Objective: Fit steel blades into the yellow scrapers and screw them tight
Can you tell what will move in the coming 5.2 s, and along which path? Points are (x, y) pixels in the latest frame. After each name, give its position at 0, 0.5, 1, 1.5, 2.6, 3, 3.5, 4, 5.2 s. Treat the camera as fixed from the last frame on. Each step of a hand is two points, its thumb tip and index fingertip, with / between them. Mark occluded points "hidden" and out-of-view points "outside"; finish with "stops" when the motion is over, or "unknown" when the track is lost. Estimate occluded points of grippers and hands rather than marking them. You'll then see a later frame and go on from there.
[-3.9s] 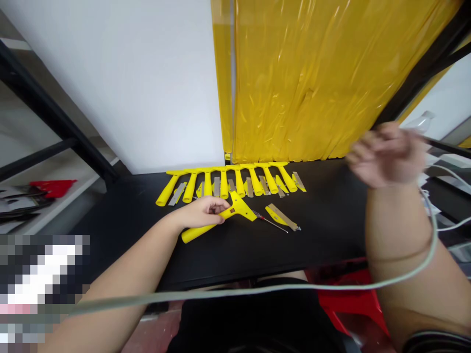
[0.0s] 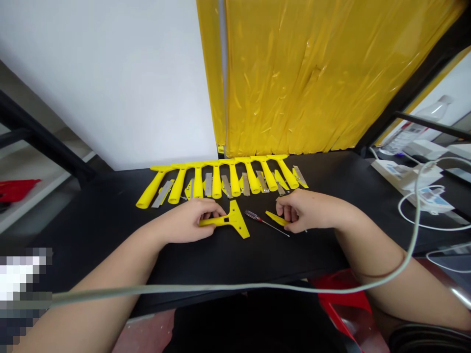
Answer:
yellow scraper handle: (213, 222) (213, 222) (213, 221) (212, 221) (213, 220) (213, 216) (211, 212) (210, 212) (215, 218)
steel blade: (295, 210) (295, 209) (295, 209) (297, 210) (300, 208) (289, 187) (266, 183) (256, 185) (249, 202)
yellow clamp plate: (279, 220) (282, 211) stops
left hand: (212, 226)/(226, 219) (213, 226)/(225, 218) (212, 226)/(225, 218) (212, 226)/(225, 218) (212, 226)/(225, 218) (216, 219)/(227, 211) (218, 204)/(225, 192) (221, 210)/(225, 196) (228, 217)/(233, 205)
right hand: (290, 229)/(282, 220) (293, 214)/(289, 212) (286, 212)/(284, 208) (299, 214)/(293, 206) (306, 212)/(294, 205) (290, 194)/(293, 193) (269, 182)/(263, 184) (253, 183)/(257, 182) (245, 200)/(249, 195)

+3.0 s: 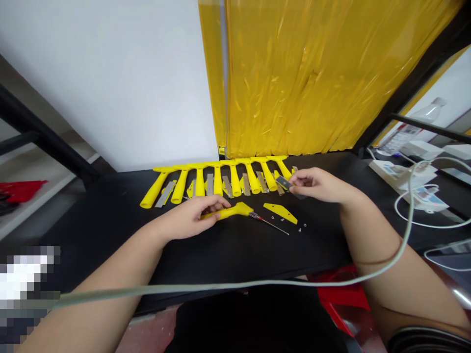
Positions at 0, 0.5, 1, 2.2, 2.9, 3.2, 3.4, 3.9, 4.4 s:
steel blade: (288, 186) (266, 182) (256, 184) (250, 201) (251, 208) (251, 208) (252, 209) (245, 206) (245, 207)
left hand: (218, 218)/(229, 210) (220, 203)/(227, 192) (223, 209)/(227, 195) (229, 216)/(234, 205) (229, 222)/(238, 207) (231, 224)/(248, 214) (231, 222)/(249, 215) (227, 218)/(244, 209) (227, 219)/(244, 211)
right hand: (289, 193)/(292, 193) (269, 181)/(263, 184) (253, 182)/(257, 182) (245, 199)/(250, 194) (242, 210)/(248, 207) (242, 206)/(249, 205) (241, 207)/(247, 207) (284, 216)/(281, 206) (280, 208)/(280, 203)

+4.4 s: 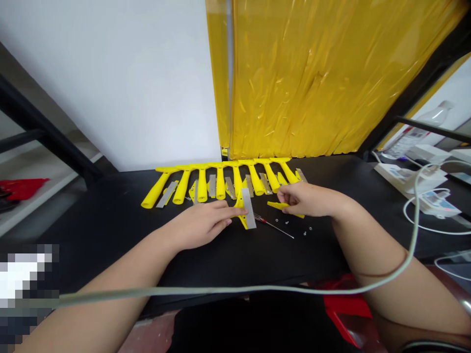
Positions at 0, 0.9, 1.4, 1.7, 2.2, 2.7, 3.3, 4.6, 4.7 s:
yellow scraper handle: (219, 217) (222, 219) (222, 221) (222, 221) (221, 219) (222, 221) (223, 224) stops
steel blade: (249, 208) (251, 213) (253, 214) (254, 215) (253, 214) (253, 216) (255, 221) (258, 225) (258, 225)
yellow clamp plate: (285, 208) (254, 207) (247, 213) (247, 214) (247, 213) (247, 215) (249, 219) (252, 223) (252, 223)
small metal nut: (277, 221) (277, 221) (277, 221) (277, 221) (277, 221) (277, 219) (255, 208) stops
left hand: (230, 220)/(247, 212) (231, 222)/(243, 202) (231, 223)/(245, 206) (231, 224)/(243, 216) (230, 221)/(243, 214) (229, 223)/(242, 217) (231, 226)/(247, 220) stops
right hand: (284, 210)/(284, 205) (255, 207)/(256, 192) (247, 212)/(249, 193) (246, 211)/(252, 193) (271, 210)/(272, 207) (280, 221)/(279, 219) (255, 208)/(256, 207) (249, 213)/(253, 201) (249, 213)/(252, 201)

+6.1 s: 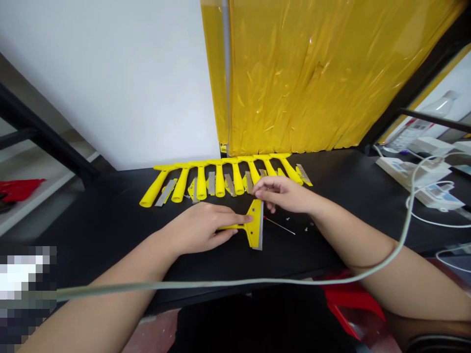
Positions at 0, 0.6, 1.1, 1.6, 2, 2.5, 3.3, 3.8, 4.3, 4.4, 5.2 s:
yellow scraper handle: (227, 227) (223, 221) (221, 216) (221, 209) (221, 207) (222, 205) (224, 204) (224, 204) (221, 199) (219, 198) (212, 208)
steel blade: (261, 226) (257, 217) (254, 210) (252, 193) (251, 189) (252, 185) (255, 188) (255, 189) (251, 184) (247, 180) (240, 170)
yellow clamp plate: (255, 224) (251, 216) (247, 210) (247, 195) (246, 191) (246, 187) (249, 190) (249, 191) (244, 187) (241, 183) (237, 177)
small metal nut: (254, 210) (249, 205) (246, 200) (243, 186) (242, 181) (242, 177) hidden hidden hidden hidden hidden
small metal nut: (312, 224) (312, 224) (303, 216) (250, 209) (247, 202) (249, 198) (252, 203) hidden hidden hidden hidden
small metal screw: (288, 219) (288, 219) (288, 219) (288, 219) (288, 219) (288, 219) (288, 219) (288, 219) (288, 219) (288, 219) (258, 191)
left hand: (234, 230)/(254, 222) (231, 224)/(246, 216) (230, 218)/(245, 208) (231, 209)/(243, 196) (232, 206)/(241, 193) (232, 205)/(243, 189) (233, 207)/(246, 193) (232, 209)/(248, 205) (230, 206)/(244, 200) (230, 203)/(239, 194) (223, 192)/(224, 178)
right hand: (255, 198)/(257, 198) (317, 231)/(316, 226) (301, 221)/(309, 219) (248, 210)/(250, 208) (245, 207)/(254, 193) (243, 201)/(248, 188) (247, 197)/(252, 192) (246, 198)/(255, 195) (279, 206)/(279, 204) (292, 220)/(287, 213) (258, 195)/(261, 193)

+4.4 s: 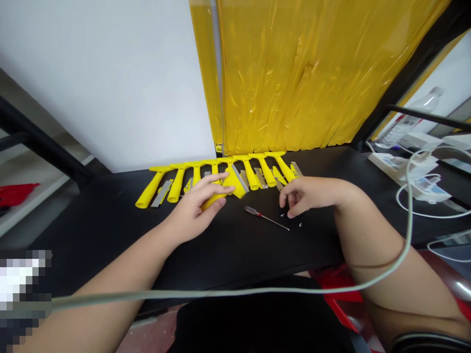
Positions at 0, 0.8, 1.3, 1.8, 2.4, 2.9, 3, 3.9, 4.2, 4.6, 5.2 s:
yellow scraper handle: (213, 197) (206, 207) (209, 214) (209, 211) (205, 204) (203, 204) (204, 204) (204, 205) stops
steel blade: (240, 178) (233, 169) (235, 174) (237, 173) (223, 164) stops
yellow clamp plate: (235, 181) (230, 175) (232, 181) (234, 180) (220, 170) stops
small red-handled screwdriver: (265, 218) (265, 218) (265, 218) (265, 218) (258, 173) (256, 173) (255, 174) stops
small metal screw: (283, 215) (251, 189) (246, 190) (242, 187) (228, 176) stops
left hand: (224, 201)/(233, 193) (216, 191)/(218, 177) (222, 197)/(220, 186) (224, 193)/(220, 183) (216, 184)/(210, 176) (214, 183)/(208, 174) (214, 183)/(208, 174) (216, 185)/(208, 177) (217, 185)/(209, 178) stops
right hand: (286, 217)/(281, 210) (251, 193)/(253, 191) (244, 196)/(249, 191) (248, 206)/(254, 190) (263, 178)/(272, 171) (260, 179)/(272, 172) (260, 179)/(272, 172) (253, 180)/(260, 181) (253, 181)/(258, 184) (252, 183)/(257, 182) (255, 177)/(265, 186)

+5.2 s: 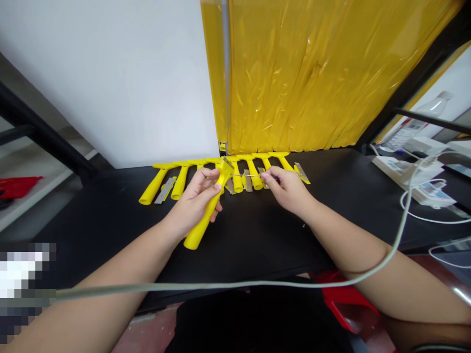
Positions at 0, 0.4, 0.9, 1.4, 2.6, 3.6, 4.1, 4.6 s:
steel blade: (228, 164) (232, 167) (231, 168) (224, 161) (242, 181) (242, 182) (226, 169) (223, 168)
yellow clamp plate: (224, 170) (228, 172) (226, 173) (221, 167) (239, 186) (239, 187) (224, 175) (220, 174)
small red-handled screwdriver: (258, 176) (259, 180) (258, 180) (288, 204) (246, 170) (251, 176) (250, 171) (249, 172)
small metal screw: (230, 175) hidden hidden hidden (246, 193) (246, 195) hidden hidden
small metal screw: (304, 226) (304, 226) (304, 226) (304, 226) (234, 180) (235, 183) (220, 172) (220, 172)
left hand: (225, 185)/(216, 178) (226, 190)/(223, 184) (223, 190)/(218, 183) (218, 182)/(212, 173) (227, 194)/(228, 185) (227, 195)/(227, 187) (218, 185)/(213, 176) (221, 184)/(215, 177)
right hand: (259, 176)/(269, 186) (258, 172)/(271, 189) (257, 180)/(269, 194) (293, 205)/(290, 208) (232, 182)/(238, 182) (240, 184)/(248, 175) (254, 177)/(254, 176) (252, 175)/(251, 177)

